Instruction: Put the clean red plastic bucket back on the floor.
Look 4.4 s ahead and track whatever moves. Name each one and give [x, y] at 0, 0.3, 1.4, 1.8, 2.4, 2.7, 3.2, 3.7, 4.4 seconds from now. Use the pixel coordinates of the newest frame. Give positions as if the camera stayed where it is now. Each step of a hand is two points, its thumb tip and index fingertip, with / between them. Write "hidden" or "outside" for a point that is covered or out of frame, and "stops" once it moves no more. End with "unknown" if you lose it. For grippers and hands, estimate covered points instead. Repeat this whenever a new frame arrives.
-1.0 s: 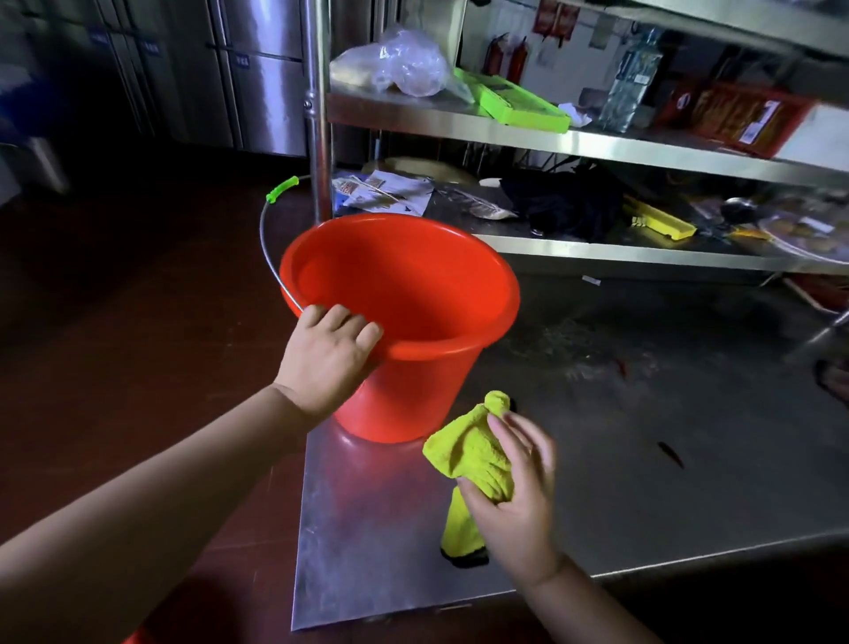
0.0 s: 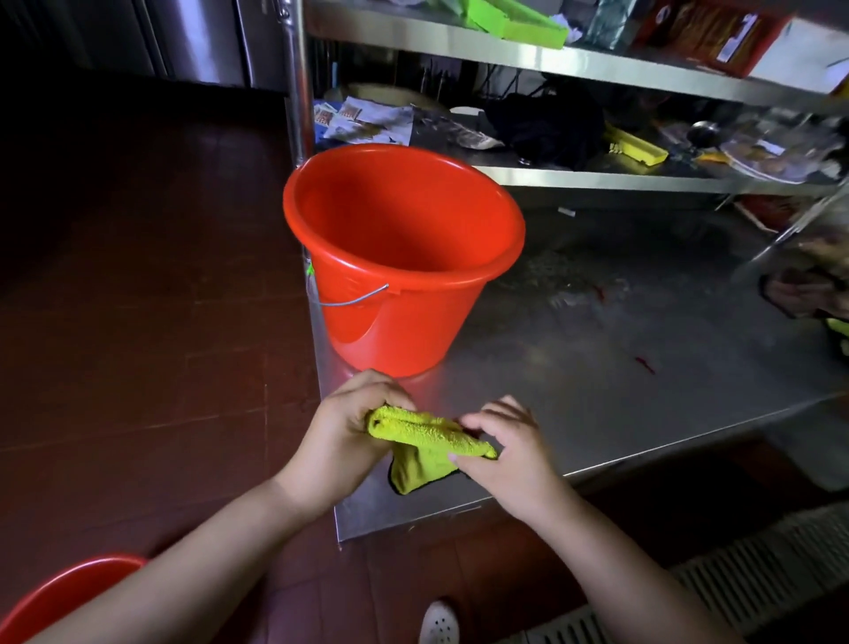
red plastic bucket: [401, 260] [401, 260] [401, 260] [401, 260] [401, 260] [398, 258] [120, 279] [154, 383] [237, 410]
yellow cleaning cloth: [424, 446] [477, 434] [543, 409] [543, 409] [543, 409] [543, 409] hidden hidden hidden
left hand: [402, 430]/[420, 408] [443, 418]/[448, 382] [497, 390]/[475, 364] [507, 450]/[504, 413] [405, 235]/[373, 256] [362, 264]/[356, 275] outside [68, 409]/[53, 412] [202, 452]/[192, 447]
right hand: [448, 453]/[451, 429] [499, 433]/[524, 411] [562, 383]/[559, 363] [544, 421]/[531, 407] [496, 266]/[489, 232] [467, 274]/[460, 255] [103, 326]/[151, 316] [159, 437]/[171, 426] [253, 452]/[260, 446]

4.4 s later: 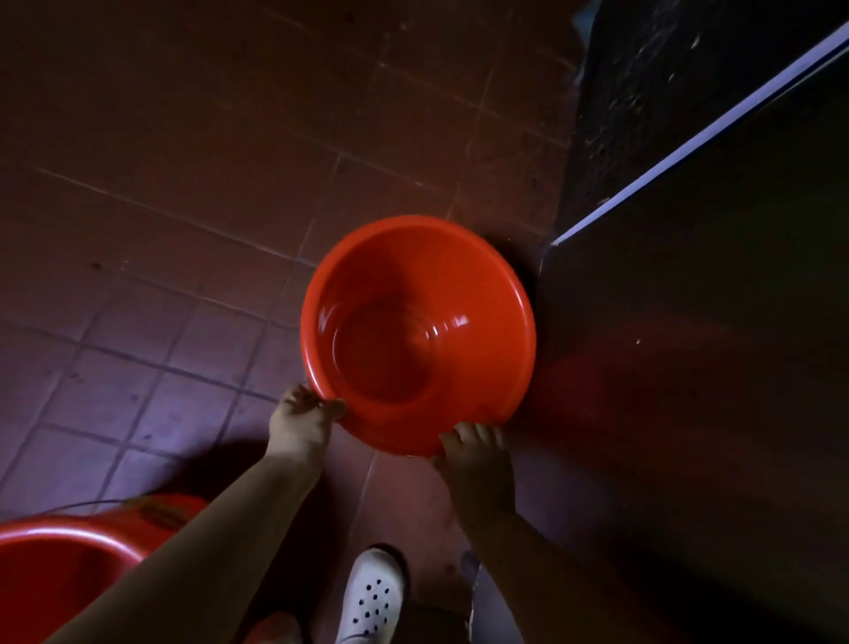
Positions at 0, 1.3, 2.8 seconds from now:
red plastic bucket: [417, 335] [445, 327] [445, 327]
red plastic bucket: [80, 564] [81, 641] [392, 528]
left hand: [341, 413]/[329, 402] outside outside
right hand: [428, 458]/[445, 457] outside outside

